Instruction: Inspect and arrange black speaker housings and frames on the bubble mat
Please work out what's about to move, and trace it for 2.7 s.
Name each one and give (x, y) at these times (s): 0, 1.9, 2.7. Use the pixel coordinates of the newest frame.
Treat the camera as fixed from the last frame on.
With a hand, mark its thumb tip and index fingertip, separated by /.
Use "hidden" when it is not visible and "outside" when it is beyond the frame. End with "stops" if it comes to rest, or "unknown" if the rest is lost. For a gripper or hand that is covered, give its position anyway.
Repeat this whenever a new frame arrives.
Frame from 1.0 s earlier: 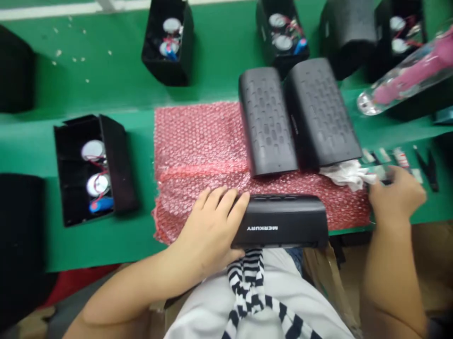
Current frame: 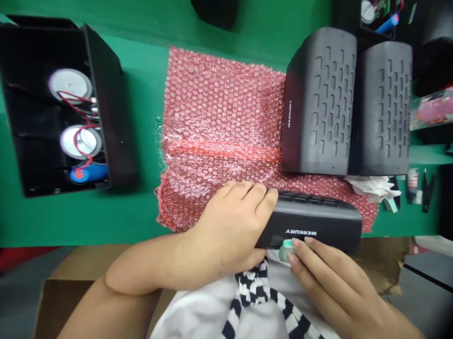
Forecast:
black Merkury speaker housing: (294, 223) (290, 220) (286, 218)
small green and white eraser: (287, 250) (450, 209) outside
right hand: (309, 283)/(281, 259) (426, 228)/(413, 215) unknown

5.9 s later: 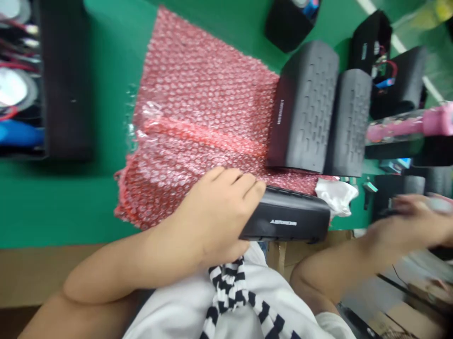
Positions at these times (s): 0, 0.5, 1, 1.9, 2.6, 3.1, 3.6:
black Merkury speaker housing: (275, 214) (274, 213) (277, 215) (258, 213) (252, 212) (265, 220) (286, 226)
crumpled white cloth: (336, 196) (336, 196) (338, 241) (283, 220) (259, 217) (308, 232) (357, 197)
left hand: (246, 231)/(261, 190) (245, 224)/(260, 187) (247, 226)/(260, 188) (235, 224)/(258, 188) (240, 222)/(258, 192) (235, 225)/(258, 192) (234, 231)/(255, 194)

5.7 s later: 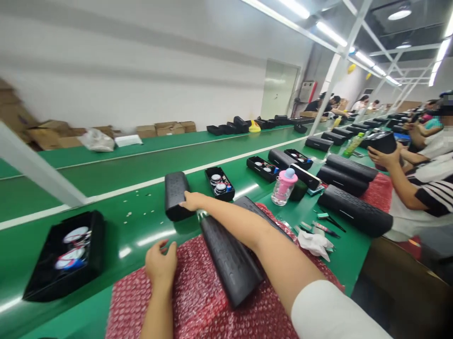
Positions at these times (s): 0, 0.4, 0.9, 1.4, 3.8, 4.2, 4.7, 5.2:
black Merkury speaker housing: (178, 196) (194, 187) stops
black Merkury speaker housing: (230, 259) (230, 259) (230, 259) (230, 259) (234, 247) (242, 240) (244, 240) (237, 242)
black Merkury speaker housing: (260, 218) (260, 218) (260, 218) (260, 218) (273, 225) (276, 225) (276, 228) (271, 230)
open black speaker frame with drivers: (219, 183) (219, 183) (213, 183) (198, 277) (196, 294) stops
left hand: (172, 241)/(168, 241) (172, 243)/(172, 241) (170, 241)/(167, 241) outside (242, 233)/(215, 216) (257, 231)/(231, 210) (261, 230)/(229, 210) (258, 239)/(228, 217)
right hand: (178, 203)/(182, 198) (218, 198)/(219, 192) (214, 208)/(217, 202) outside (267, 219)/(268, 221) (264, 227)/(274, 213) (266, 231)/(274, 207) (263, 238)/(268, 214)

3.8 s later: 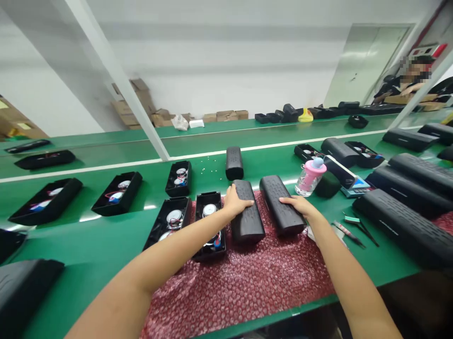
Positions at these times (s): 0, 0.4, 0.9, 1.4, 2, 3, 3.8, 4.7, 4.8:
black Merkury speaker housing: (246, 212) (253, 209) (255, 210) (248, 208) (247, 207) (250, 204) (248, 202) (242, 201) (242, 200)
black Merkury speaker housing: (281, 204) (283, 205) (282, 206) (276, 206) (279, 206) (290, 208) (285, 209) (280, 210) (279, 209)
left hand: (252, 201)/(235, 183) (265, 204)/(250, 183) (269, 204)/(248, 182) (262, 209)/(245, 187) (257, 214)/(240, 193) (251, 198)/(242, 191) (257, 204)/(246, 195) (246, 196)/(237, 192) (246, 198)/(235, 193)
right hand: (278, 199)/(281, 202) (272, 204)/(289, 197) (273, 207)/(289, 191) (268, 210)/(281, 195) (271, 210)/(284, 189) (292, 208)/(296, 195) (279, 209)/(290, 192) (283, 205)/(282, 193) (282, 205)/(283, 194)

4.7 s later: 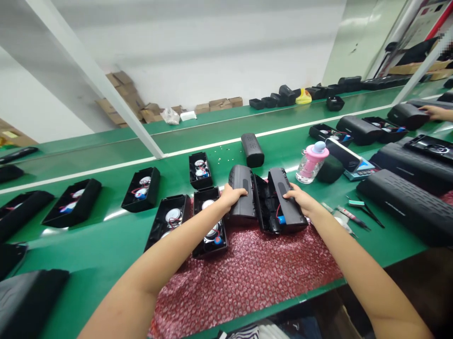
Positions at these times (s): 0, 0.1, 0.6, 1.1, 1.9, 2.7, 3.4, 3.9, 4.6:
right hand: (284, 196)/(283, 183) (283, 196)/(283, 183) (282, 196)/(285, 184) (283, 195)/(286, 184) (283, 196)/(286, 183) (283, 196)/(286, 183) (283, 195)/(285, 183) (284, 194)/(284, 182) (260, 218)/(260, 207)

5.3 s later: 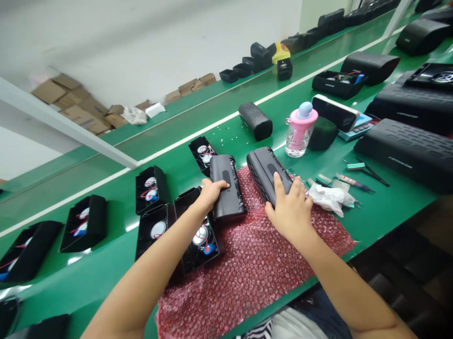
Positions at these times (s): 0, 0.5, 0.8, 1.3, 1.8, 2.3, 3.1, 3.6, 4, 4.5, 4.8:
black Merkury speaker housing: (227, 187) (228, 187) (228, 187) (227, 188) (228, 186) (228, 185) (227, 185) (228, 184) (228, 185) (217, 161) (202, 177)
black Merkury speaker housing: (270, 176) (277, 177) (283, 172) (273, 173) (267, 175) (266, 175) (267, 174) (259, 180) (264, 183) stops
left hand: (227, 184)/(213, 181) (228, 183)/(214, 180) (229, 183)/(215, 180) (228, 184)/(217, 179) (231, 184)/(216, 178) (232, 183)/(216, 177) (232, 183)/(216, 177) (232, 183)/(216, 176) (231, 184)/(216, 178) (222, 195)/(183, 155) (215, 220)/(156, 169)
right hand: (269, 202)/(277, 174) (276, 191)/(291, 162) (286, 178)/(287, 164) (279, 176)/(276, 161) (257, 184)/(266, 156) (257, 182)/(266, 155) (247, 159)/(252, 136) (246, 161)/(248, 147) (234, 181)/(228, 185) (221, 191)/(227, 153) (211, 221)/(218, 158)

